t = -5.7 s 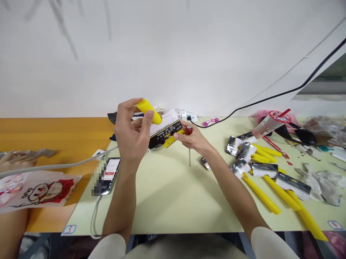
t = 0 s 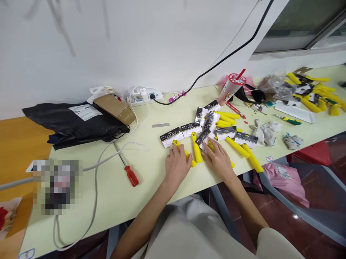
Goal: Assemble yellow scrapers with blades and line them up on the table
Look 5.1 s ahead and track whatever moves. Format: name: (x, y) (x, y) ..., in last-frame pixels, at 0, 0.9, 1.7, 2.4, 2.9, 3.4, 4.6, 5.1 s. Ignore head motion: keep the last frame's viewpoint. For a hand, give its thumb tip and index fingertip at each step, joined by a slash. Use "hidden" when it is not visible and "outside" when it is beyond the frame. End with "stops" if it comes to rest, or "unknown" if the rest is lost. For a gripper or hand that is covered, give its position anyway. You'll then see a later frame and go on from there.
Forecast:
yellow-handled scraper: (178, 146) (164, 134) (162, 153) (158, 155) (157, 157) (157, 157) (132, 160) (135, 167)
yellow-handled scraper: (195, 145) (174, 136) (159, 141) (172, 158) (172, 158) (171, 152) (146, 153) (146, 164)
yellow-handled scraper: (211, 146) (184, 146) (184, 144) (181, 154) (181, 154) (181, 154) (153, 153) (154, 159)
yellow-handled scraper: (235, 144) (235, 144) (235, 144) (235, 144) (223, 145) (200, 147) (163, 149) (162, 155)
yellow-handled scraper: (251, 154) (251, 154) (251, 154) (251, 154) (251, 154) (251, 154) (251, 154) (245, 148)
left hand: (189, 154)/(182, 148) (165, 149)/(170, 135) (169, 167)/(168, 152) (166, 167)/(163, 152) (168, 168)/(163, 153) (187, 161)/(178, 145) (155, 162)/(153, 153) unknown
right hand: (203, 153)/(203, 143) (190, 157)/(177, 144) (184, 154)/(178, 138) (188, 148)/(191, 133) (219, 148)/(219, 138) (201, 155)/(197, 142) (162, 159)/(158, 142) (238, 150)/(244, 141)

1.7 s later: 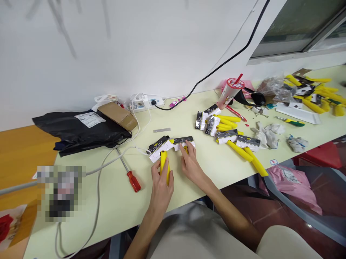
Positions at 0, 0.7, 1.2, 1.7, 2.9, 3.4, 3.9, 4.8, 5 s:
yellow-handled scraper: (163, 158) (159, 160) (159, 162) (159, 162) (134, 165) (137, 172) stops
yellow-handled scraper: (160, 146) (174, 163) (174, 163) (172, 157) (147, 158) (148, 169) stops
yellow-handled scraper: (185, 148) (182, 159) (182, 159) (182, 159) (155, 158) (155, 164) stops
yellow-handled scraper: (236, 147) (236, 147) (224, 149) (202, 151) (164, 154) (164, 160) stops
yellow-handled scraper: (254, 158) (254, 158) (254, 158) (254, 158) (254, 158) (248, 152) (225, 146) (206, 149) (200, 147)
yellow-handled scraper: (221, 128) (221, 128) (221, 128) (221, 128) (221, 128) (221, 128) (221, 128) (184, 144) (180, 149)
left hand: (171, 172)/(169, 157) (168, 172)/(165, 157) (169, 173)/(164, 158) (189, 165)/(179, 149) (157, 167)/(154, 158) unknown
right hand: (186, 158)/(180, 142) (189, 153)/(191, 137) (221, 152)/(221, 142) (203, 160)/(199, 146) (163, 164)/(160, 147) (241, 154)/(246, 144) (219, 148)/(221, 142) (206, 156)/(205, 142) (198, 153)/(197, 141)

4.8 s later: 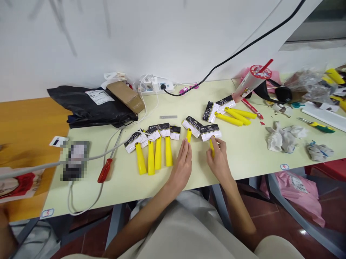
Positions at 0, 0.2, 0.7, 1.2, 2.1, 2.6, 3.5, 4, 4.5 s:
red-handled screwdriver: (109, 160) (109, 160) (109, 160) (109, 160) (109, 160) (109, 160) (109, 160) (109, 160) (73, 171)
yellow-handled scraper: (140, 154) (140, 154) (140, 154) (140, 154) (140, 154) (140, 154) (159, 142) (174, 137) (138, 158)
yellow-handled scraper: (151, 153) (151, 153) (151, 153) (151, 153) (151, 153) (151, 153) (169, 138) (182, 146) (180, 147)
yellow-handled scraper: (158, 150) (158, 150) (158, 150) (158, 150) (158, 150) (158, 150) (174, 136) (203, 135) (200, 139)
yellow-handled scraper: (168, 147) (168, 147) (168, 147) (168, 147) (168, 147) (168, 147) (180, 139) (208, 134) (206, 141)
yellow-handled scraper: (211, 142) (205, 140) (205, 139) (204, 140) stops
yellow-handled scraper: (189, 135) (184, 139) (182, 141) (181, 141) (180, 148) (180, 148) (190, 136) (217, 136) (212, 145)
yellow-handled scraper: (225, 117) (225, 117) (225, 117) (225, 117) (215, 125) (211, 129) stops
yellow-handled scraper: (235, 114) (235, 114) (235, 114) (235, 114) (224, 122) (223, 128) stops
yellow-handled scraper: (241, 112) (241, 112) (241, 112) (241, 112) (241, 112) (233, 117) (220, 122) stops
left hand: (184, 160)/(190, 144) (181, 166)/(186, 152) (190, 157)/(185, 146) (182, 150)/(181, 136) (129, 166)/(128, 160) (134, 171)/(130, 157) (162, 161)/(158, 144) (178, 161)/(178, 142) (145, 180)/(139, 166)
right hand: (211, 149)/(211, 135) (203, 146)/(203, 133) (205, 142)/(204, 130) (203, 143)/(201, 131) (215, 134)/(217, 128) (227, 118)/(235, 111) (169, 157)/(162, 146) (198, 152)/(198, 139) (99, 180)/(93, 181)

